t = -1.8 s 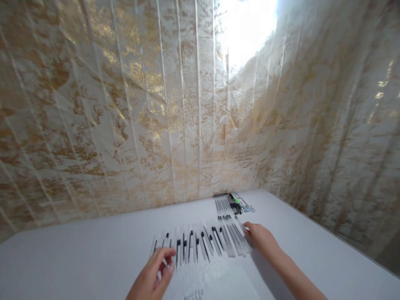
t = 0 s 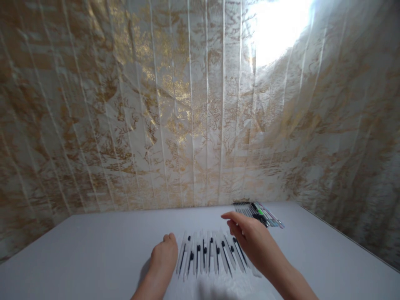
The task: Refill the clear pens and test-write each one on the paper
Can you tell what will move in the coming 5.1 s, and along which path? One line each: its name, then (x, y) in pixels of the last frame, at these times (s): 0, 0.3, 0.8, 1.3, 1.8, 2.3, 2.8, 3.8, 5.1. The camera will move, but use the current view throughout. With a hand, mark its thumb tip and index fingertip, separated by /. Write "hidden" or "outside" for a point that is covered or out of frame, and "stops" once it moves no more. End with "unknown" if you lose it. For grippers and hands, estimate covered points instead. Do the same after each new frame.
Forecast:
clear pen barrel: hidden (170, 256) (200, 258) (202, 253) (188, 251) (179, 242) (183, 244) (200, 248) (205, 252)
black ink refill: hidden (171, 256) (206, 247) (209, 239) hidden hidden hidden hidden hidden
small black end cap: hidden hidden hidden hidden (191, 257) (213, 229) (208, 234) (208, 239) (211, 240)
right hand: (232, 222)/(222, 220) (216, 245)/(206, 241) (212, 223)/(216, 234) (216, 221)/(216, 226) (195, 262)/(185, 260) (214, 234)/(214, 235) (208, 239)/(207, 240) (209, 241)/(207, 243) (208, 241)/(214, 259)

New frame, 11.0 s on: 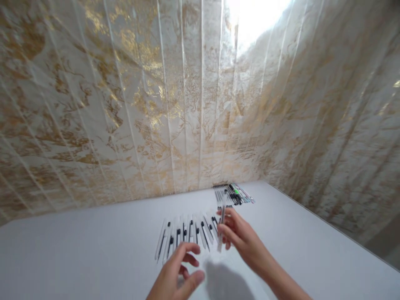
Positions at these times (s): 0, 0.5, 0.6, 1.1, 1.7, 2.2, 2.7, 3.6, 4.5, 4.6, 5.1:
clear pen barrel: (222, 227) (247, 226) (246, 225) (243, 223) hidden hidden hidden hidden hidden hidden hidden
clear pen barrel: (159, 239) (159, 239) (159, 239) hidden hidden (144, 235) (133, 238) (176, 236) (181, 237) (182, 239) (179, 234)
black ink refill: (161, 245) (161, 245) (161, 245) hidden hidden (142, 242) (115, 256) (198, 210) (182, 236) hidden hidden
small black end cap: (169, 223) (169, 223) (169, 223) (169, 223) (169, 223) (169, 223) hidden hidden hidden hidden (191, 220)
left hand: (202, 269)/(200, 256) (161, 236)/(162, 227) (161, 236)/(162, 228) (164, 231)/(165, 225) (163, 230)/(159, 228) (153, 216)/(156, 221) (148, 220)/(151, 218) (187, 241)/(191, 245) (188, 245)/(189, 252) (186, 245)/(192, 250) (186, 239)/(190, 245)
right hand: (220, 223)/(217, 219) (250, 221)/(244, 219) (250, 220)/(243, 220) (243, 216)/(235, 214) (230, 212)/(222, 210) (212, 215)/(202, 214) (155, 219)/(157, 216) (216, 186)/(219, 194) (192, 214)/(194, 218) (190, 217)/(197, 224) (187, 225)/(190, 223)

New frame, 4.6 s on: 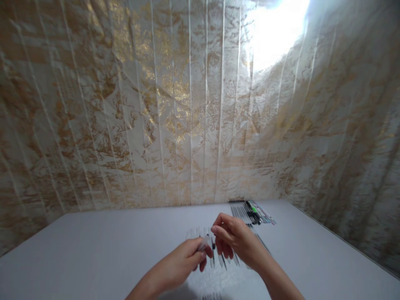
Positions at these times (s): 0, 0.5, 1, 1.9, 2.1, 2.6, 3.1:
left hand: (206, 255)/(210, 261) (206, 249)/(210, 255) (202, 253)/(206, 261) (201, 248)/(207, 251) (199, 246)/(202, 253) stops
right hand: (210, 227)/(217, 235) (209, 234)/(210, 232) (210, 240)/(208, 240) (204, 228)/(211, 250) (205, 232)/(211, 246) (209, 225)/(219, 250) (206, 233)/(213, 243)

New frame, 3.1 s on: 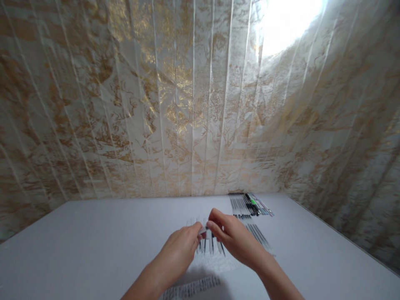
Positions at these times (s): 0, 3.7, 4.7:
clear pen barrel: (202, 230) (239, 268) (246, 262)
small black end cap: (208, 227) (260, 269) (277, 266)
right hand: (207, 222)/(213, 232) (219, 273)/(225, 284) (227, 261)/(226, 265)

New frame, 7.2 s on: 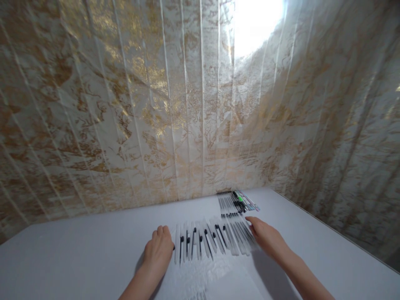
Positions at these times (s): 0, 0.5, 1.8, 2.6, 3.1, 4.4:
small black end cap: (174, 247) (174, 247) hidden hidden (190, 229) hidden
left hand: (163, 241)/(166, 238) (156, 238)/(162, 238) (189, 239)/(183, 249) (183, 244)/(186, 255) (182, 240)/(182, 251) (188, 253)/(192, 264)
right hand: (255, 226)/(246, 220) (187, 242)/(179, 238) (214, 197)/(217, 205) (198, 219)/(196, 214) (189, 230)/(186, 228) (186, 237)/(199, 253)

